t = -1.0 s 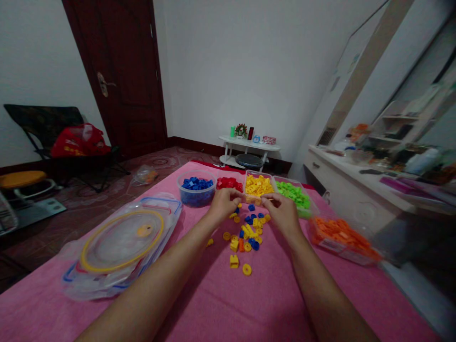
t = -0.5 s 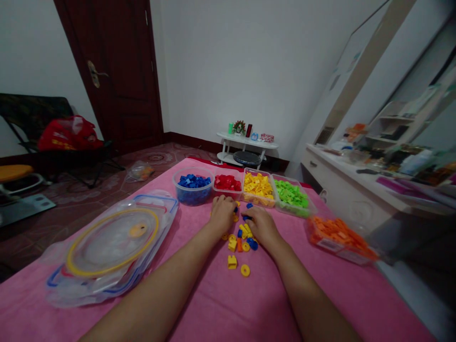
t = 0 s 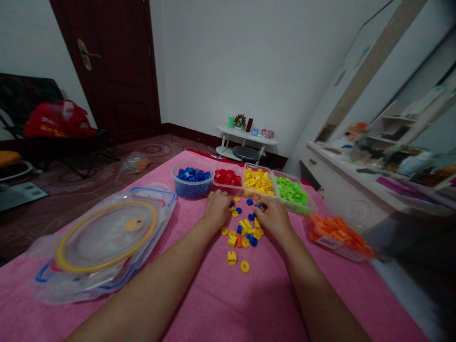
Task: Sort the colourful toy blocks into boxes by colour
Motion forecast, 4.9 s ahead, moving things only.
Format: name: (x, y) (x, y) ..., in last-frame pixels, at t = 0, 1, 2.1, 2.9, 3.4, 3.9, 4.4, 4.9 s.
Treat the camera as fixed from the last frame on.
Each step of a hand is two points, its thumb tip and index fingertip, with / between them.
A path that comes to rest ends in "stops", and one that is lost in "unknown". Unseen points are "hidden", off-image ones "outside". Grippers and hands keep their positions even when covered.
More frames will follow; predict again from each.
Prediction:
small blue block: (232, 208) (237, 200) hidden (233, 206) (236, 200) hidden hidden hidden
small blue block: (248, 209) (252, 199) hidden (251, 202) (239, 197) hidden hidden hidden
long yellow block: hidden hidden hidden hidden hidden (224, 203) (229, 204) (236, 204)
left hand: (230, 205)/(233, 205) (237, 198)/(242, 195) (239, 234)/(236, 229) (239, 198)/(243, 201) (238, 191)/(242, 194) unknown
right hand: (256, 208)/(255, 207) (251, 200)/(245, 193) (258, 225)/(258, 225) (253, 207)/(251, 203) (259, 195)/(256, 195) (270, 192)/(267, 193) (260, 204)/(255, 201) (267, 216)/(260, 212)

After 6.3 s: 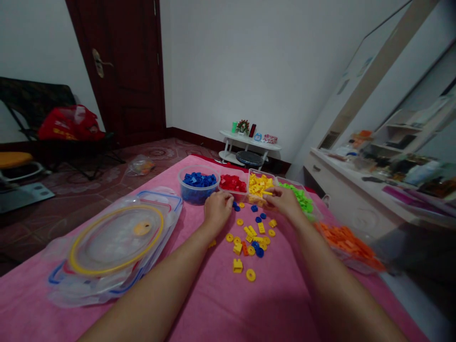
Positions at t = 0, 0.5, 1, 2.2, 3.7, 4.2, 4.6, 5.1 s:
blue toy pieces: (236, 206) (236, 209) (239, 214) (247, 214) hidden hidden hidden (233, 200)
round blue block: (254, 208) (253, 209) (257, 211) (259, 198) hidden hidden hidden hidden
small blue block: (260, 218) (260, 218) (260, 218) (260, 218) (261, 218) (268, 215) (268, 209) (233, 200)
left hand: (232, 199)/(234, 200) (237, 213)/(240, 205) (239, 216)/(241, 214) (252, 202)/(259, 206) (238, 206)/(233, 210) (237, 214)/(239, 212) (247, 204)/(248, 206) (242, 192)/(246, 193)
right hand: (264, 197)/(265, 193) (259, 210)/(252, 204) (258, 216)/(255, 212) (261, 204)/(257, 193) (268, 221)/(258, 212) (269, 215)/(266, 210) (267, 211)/(263, 205) (256, 205)/(252, 200)

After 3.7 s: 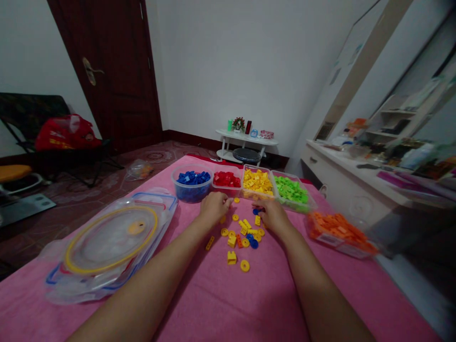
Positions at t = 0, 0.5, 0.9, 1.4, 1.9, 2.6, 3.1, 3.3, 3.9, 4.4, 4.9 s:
small blue block: (256, 212) (263, 208) (261, 202) (225, 196) hidden hidden hidden hidden hidden hidden hidden
left hand: (231, 201)/(227, 205) (231, 209)/(233, 207) (239, 197)/(240, 199) (233, 186)/(236, 187) (193, 147)/(205, 153) (208, 184)/(201, 175) (208, 194)/(203, 181) (208, 191)/(202, 186) (199, 176)/(196, 174) (202, 170)/(199, 170) (225, 178)/(225, 178)
right hand: (262, 213)/(252, 206) (263, 208)/(260, 203) (260, 204)/(256, 198) (246, 198)/(243, 194) (248, 198)/(244, 196) (249, 199)/(244, 197) (249, 198)/(244, 197) (249, 198)/(244, 198) (247, 202)/(241, 201) (245, 203)/(239, 202) (248, 201)/(243, 200)

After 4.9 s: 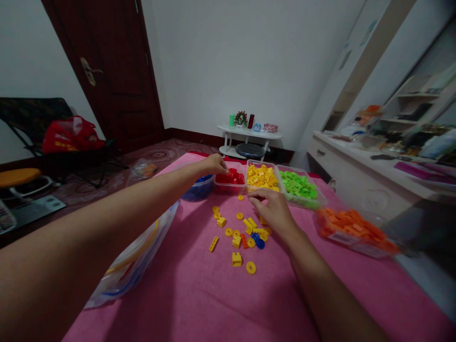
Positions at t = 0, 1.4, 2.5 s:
left hand: (227, 174)/(227, 175) (249, 205)/(249, 203) (230, 206)/(232, 205)
right hand: (253, 198)/(247, 198) (322, 196)/(322, 186) (263, 214)/(262, 214)

